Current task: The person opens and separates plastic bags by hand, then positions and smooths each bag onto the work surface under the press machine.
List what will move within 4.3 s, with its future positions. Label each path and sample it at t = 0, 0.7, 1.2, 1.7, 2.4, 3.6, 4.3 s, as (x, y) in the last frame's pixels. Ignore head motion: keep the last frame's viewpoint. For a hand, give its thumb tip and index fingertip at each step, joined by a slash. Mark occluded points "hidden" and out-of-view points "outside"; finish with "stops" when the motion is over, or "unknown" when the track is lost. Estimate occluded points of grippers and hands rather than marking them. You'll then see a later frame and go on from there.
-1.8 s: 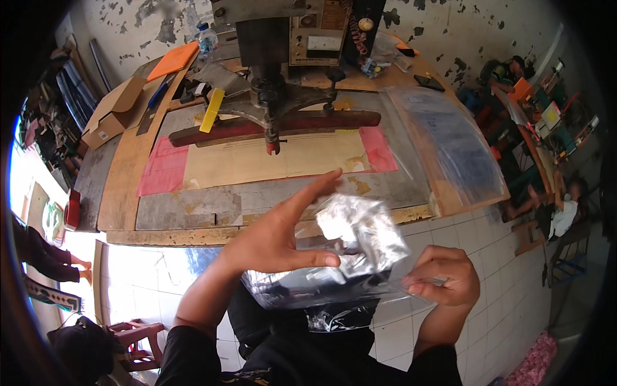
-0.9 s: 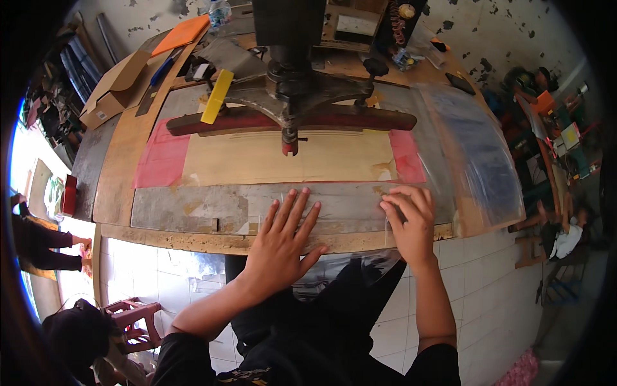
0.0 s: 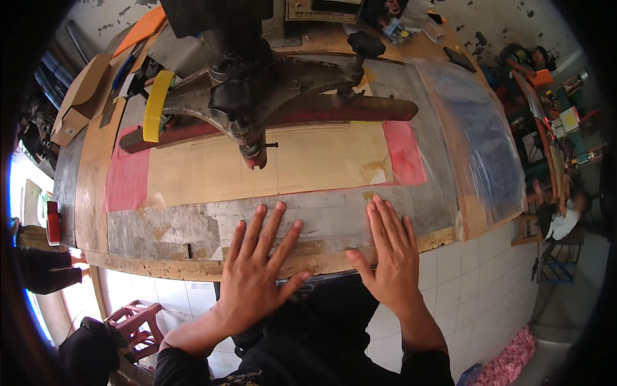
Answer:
clear plastic bag: (323, 234) (317, 242) (330, 258) (312, 279) (320, 265) (315, 256) (318, 252)
left hand: (307, 274)/(296, 224) (306, 271)/(295, 222) (342, 262)/(334, 223) (272, 249)/(257, 237) (245, 225)/(227, 194) (299, 282)/(287, 233) (283, 275)/(285, 234)
right hand: (348, 252)/(373, 205) (357, 245)/(380, 203) (369, 247)/(396, 227) (389, 282)/(394, 267) (405, 226)/(417, 194) (360, 255)/(376, 215) (369, 251)/(387, 211)

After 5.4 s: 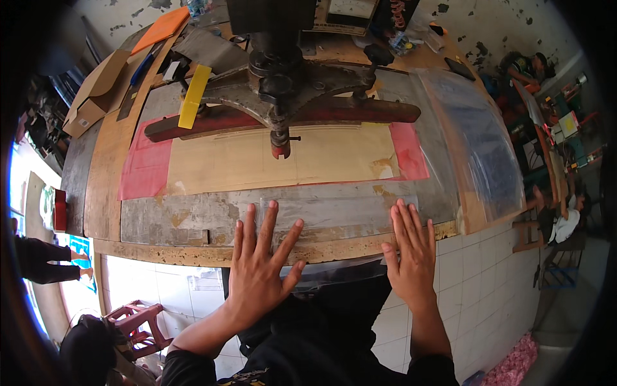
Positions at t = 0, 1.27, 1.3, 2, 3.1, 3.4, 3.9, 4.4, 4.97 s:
left hand: (295, 263)/(300, 223) (305, 249)/(291, 214) (303, 246)/(289, 212) (264, 204)/(262, 195) (263, 229)/(264, 210) (266, 225)/(272, 216) (252, 214)/(262, 214) (249, 214)/(254, 209) (249, 210)/(252, 194)
right hand: (384, 243)/(395, 209) (402, 210)/(407, 190) (402, 209)/(406, 190) (409, 207)/(412, 192) (420, 206)/(425, 194) (427, 203)/(432, 193) (423, 206)/(427, 195) (417, 209)/(421, 198) (421, 207)/(429, 193)

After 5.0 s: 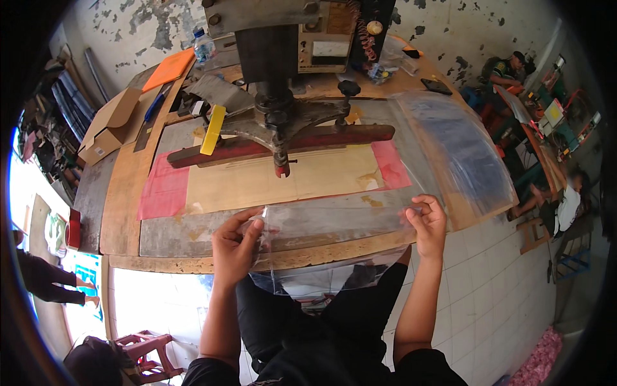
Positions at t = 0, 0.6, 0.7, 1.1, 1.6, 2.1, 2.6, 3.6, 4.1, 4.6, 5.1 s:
clear plastic bag: (333, 243) (338, 239) (338, 239) (342, 242) (328, 278) (326, 283) (334, 257) (334, 253) (331, 248) (332, 247) (338, 233)
left hand: (259, 222)/(260, 210) (265, 224)/(271, 219) (265, 224)/(271, 217) (288, 244)/(286, 232) (322, 272)/(317, 263) (324, 278)/(321, 270) (255, 236)/(253, 229) (272, 234)/(264, 201) (266, 230)/(262, 203) (267, 229)/(258, 201) (278, 291)/(266, 245)
right hand: (407, 210)/(413, 198) (411, 205)/(415, 195) (411, 204)/(414, 194) (397, 224)/(410, 199) (333, 278)/(341, 265) (338, 279)/(343, 271) (414, 207)/(410, 206) (401, 205)/(404, 195) (397, 207)/(401, 195) (401, 205)/(404, 194) (422, 198)/(427, 190)

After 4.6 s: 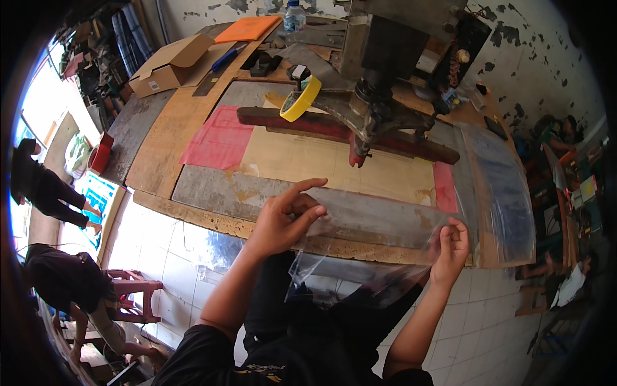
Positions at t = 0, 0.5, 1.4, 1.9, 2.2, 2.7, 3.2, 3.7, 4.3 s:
clear plastic bag: (366, 248) (376, 236) (364, 258) (194, 269) (165, 283) (204, 242) (204, 242) (204, 242) hidden
left hand: (322, 212)/(321, 182) (314, 275)/(316, 227) (295, 276)/(299, 245) (137, 270)/(137, 263) (134, 271)/(137, 267) (164, 227)/(162, 224) (214, 290)/(213, 285) (252, 316)/(251, 317) (226, 241)/(200, 226)
right hand: (444, 227)/(449, 218) (463, 227)/(468, 221) (452, 241)/(456, 227) (415, 243)/(418, 234) (396, 243)/(399, 237) (394, 253)/(398, 239) (396, 256)/(401, 240) (391, 257)/(397, 236) (377, 258)/(389, 242)

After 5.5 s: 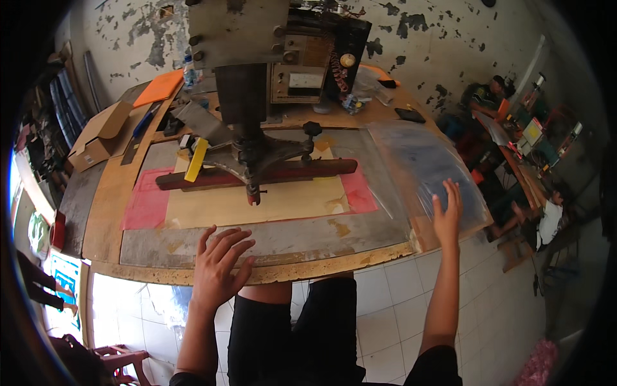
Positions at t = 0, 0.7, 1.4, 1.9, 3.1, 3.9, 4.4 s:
clear plastic bag: (429, 172) (428, 175) (361, 205) (323, 243) (325, 228) (269, 248) (283, 281)
left hand: (250, 262)/(250, 245) (252, 259)/(251, 247) (254, 261)/(251, 247) (310, 273)/(307, 238) (324, 276)/(320, 243) (191, 263)/(207, 234) (294, 322)/(279, 284)
right hand: (437, 196)/(445, 183) (441, 180)/(445, 180) (361, 245)/(367, 241) (312, 298)/(314, 280) (431, 270)/(433, 263) (315, 303)/(319, 272) (329, 304)/(329, 277)

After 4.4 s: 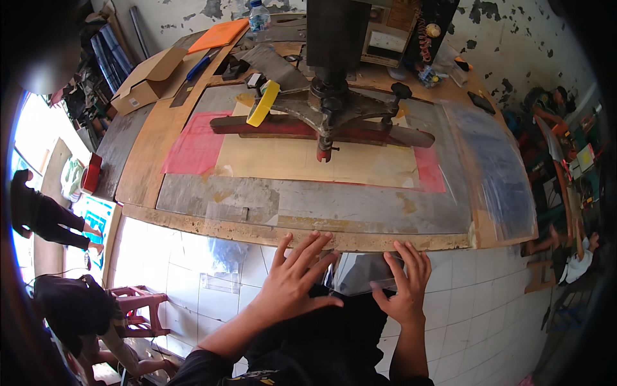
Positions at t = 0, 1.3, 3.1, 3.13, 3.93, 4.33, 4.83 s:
clear plastic bag: (337, 251) (345, 315) (365, 301) (365, 301) (406, 306) (404, 305) (403, 298)
left hand: (338, 297)/(334, 254) (282, 300)/(278, 331) (373, 302)/(382, 298) (374, 302)/(384, 299) (393, 299)/(403, 286) (387, 300)/(391, 281) (377, 303)/(376, 294)
right hand: (376, 282)/(385, 254) (490, 308)/(489, 308) (455, 299)/(449, 295) (456, 298)/(452, 294) (396, 309)/(406, 272) (398, 293)/(399, 271) (410, 277)/(414, 265)

